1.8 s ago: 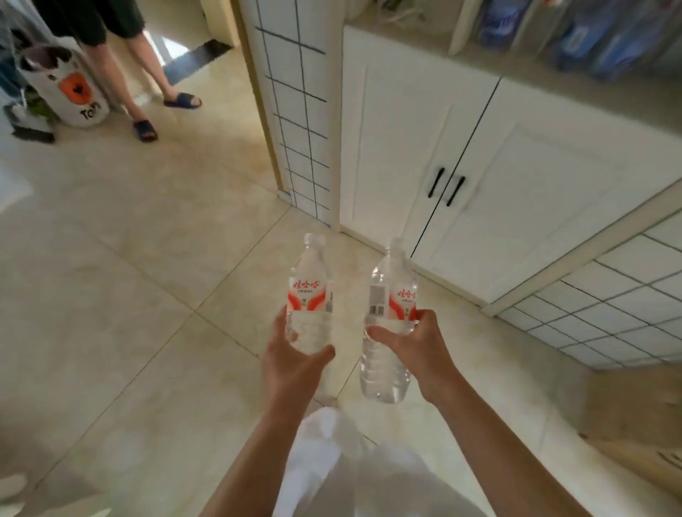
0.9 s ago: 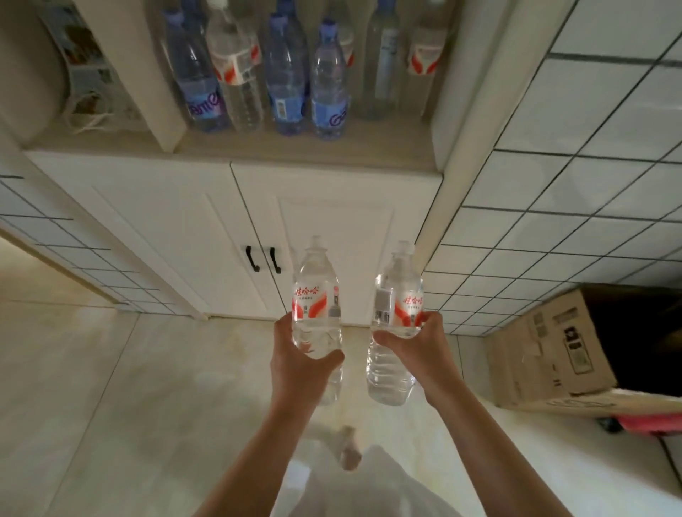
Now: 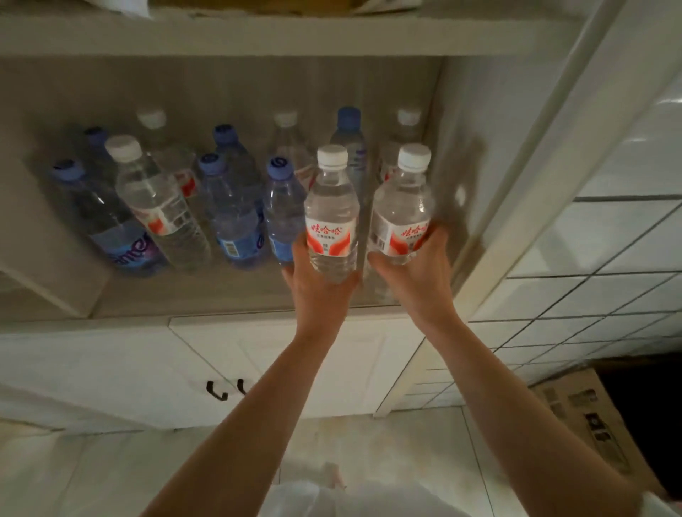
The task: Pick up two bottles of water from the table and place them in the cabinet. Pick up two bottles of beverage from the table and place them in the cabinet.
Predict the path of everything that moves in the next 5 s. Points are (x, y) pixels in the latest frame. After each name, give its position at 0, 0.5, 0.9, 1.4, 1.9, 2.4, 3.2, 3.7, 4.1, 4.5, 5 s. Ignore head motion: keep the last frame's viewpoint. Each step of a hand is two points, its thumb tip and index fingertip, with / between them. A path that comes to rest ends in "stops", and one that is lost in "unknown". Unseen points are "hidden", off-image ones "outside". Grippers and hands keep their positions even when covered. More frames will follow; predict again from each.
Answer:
clear water bottle with red-and-white label: (331, 226) (330, 228) (335, 218) (345, 197) (345, 199) (350, 207) hidden hidden hidden hidden hidden
clear water bottle with red-and-white label: (400, 224) (396, 228) (398, 220) (400, 199) (399, 201) (406, 206) hidden hidden hidden hidden hidden
left hand: (366, 266)/(318, 229) (364, 261)/(313, 228) (360, 260)/(316, 229) (367, 244)/(320, 212) (350, 269)/(325, 232) (302, 383)/(292, 363) unknown
right hand: (366, 254)/(413, 225) (361, 267)/(409, 231) (367, 265)/(412, 225) (370, 245)/(418, 204) (376, 273)/(404, 242) (345, 350)/(340, 322) outside unknown

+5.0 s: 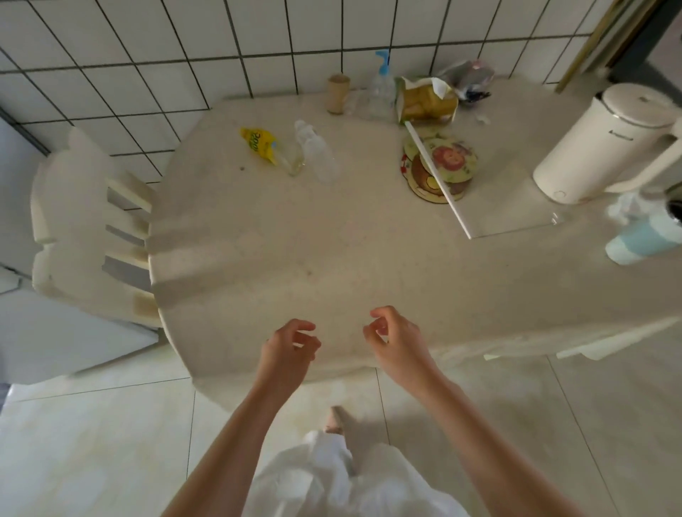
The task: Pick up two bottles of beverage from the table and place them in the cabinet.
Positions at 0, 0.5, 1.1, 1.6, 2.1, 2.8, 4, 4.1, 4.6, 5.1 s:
beverage bottle with yellow label and cap: (271, 149) (271, 149) (271, 150) (268, 158) (288, 191) (294, 285) outside outside hidden hidden
clear beverage bottle with white label: (317, 151) (317, 151) (315, 146) (317, 155) (339, 184) (366, 294) outside outside hidden hidden
left hand: (312, 341)/(317, 331) (304, 247)/(307, 237) (282, 145)/(260, 161) (282, 142)/(265, 161) (301, 184)/(285, 189) (301, 292)/(306, 282) outside outside unknown
right hand: (365, 325)/(371, 312) (342, 234)/(347, 227) (315, 148)/(330, 145) (308, 156)/(324, 153) (327, 186)/(337, 186) (341, 302)/(369, 291) outside outside unknown

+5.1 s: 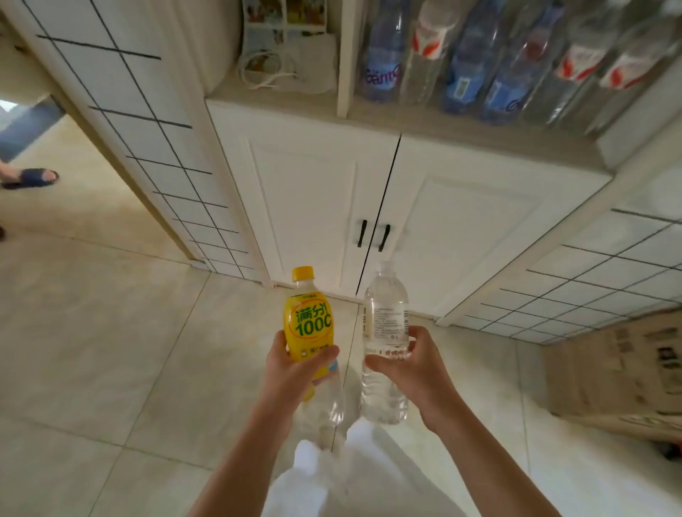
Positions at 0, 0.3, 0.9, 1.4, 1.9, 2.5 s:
beverage bottle with yellow label and cap: (313, 344) (356, 258) (393, 90) (392, 53) (385, 55) (382, 69)
clear beverage bottle with white label: (385, 341) (413, 265) (447, 91) (439, 62) (433, 67) (431, 80)
left hand: (339, 356)/(315, 337) (379, 265)/(358, 253) (411, 107)/(395, 90) (411, 73)/(390, 51) (402, 80)/(384, 45) (389, 111)/(366, 81)
right hand: (362, 362)/(392, 331) (393, 281)/(418, 262) (420, 114)/(455, 86) (412, 86)/(448, 59) (407, 88)/(440, 63) (406, 124)/(435, 98)

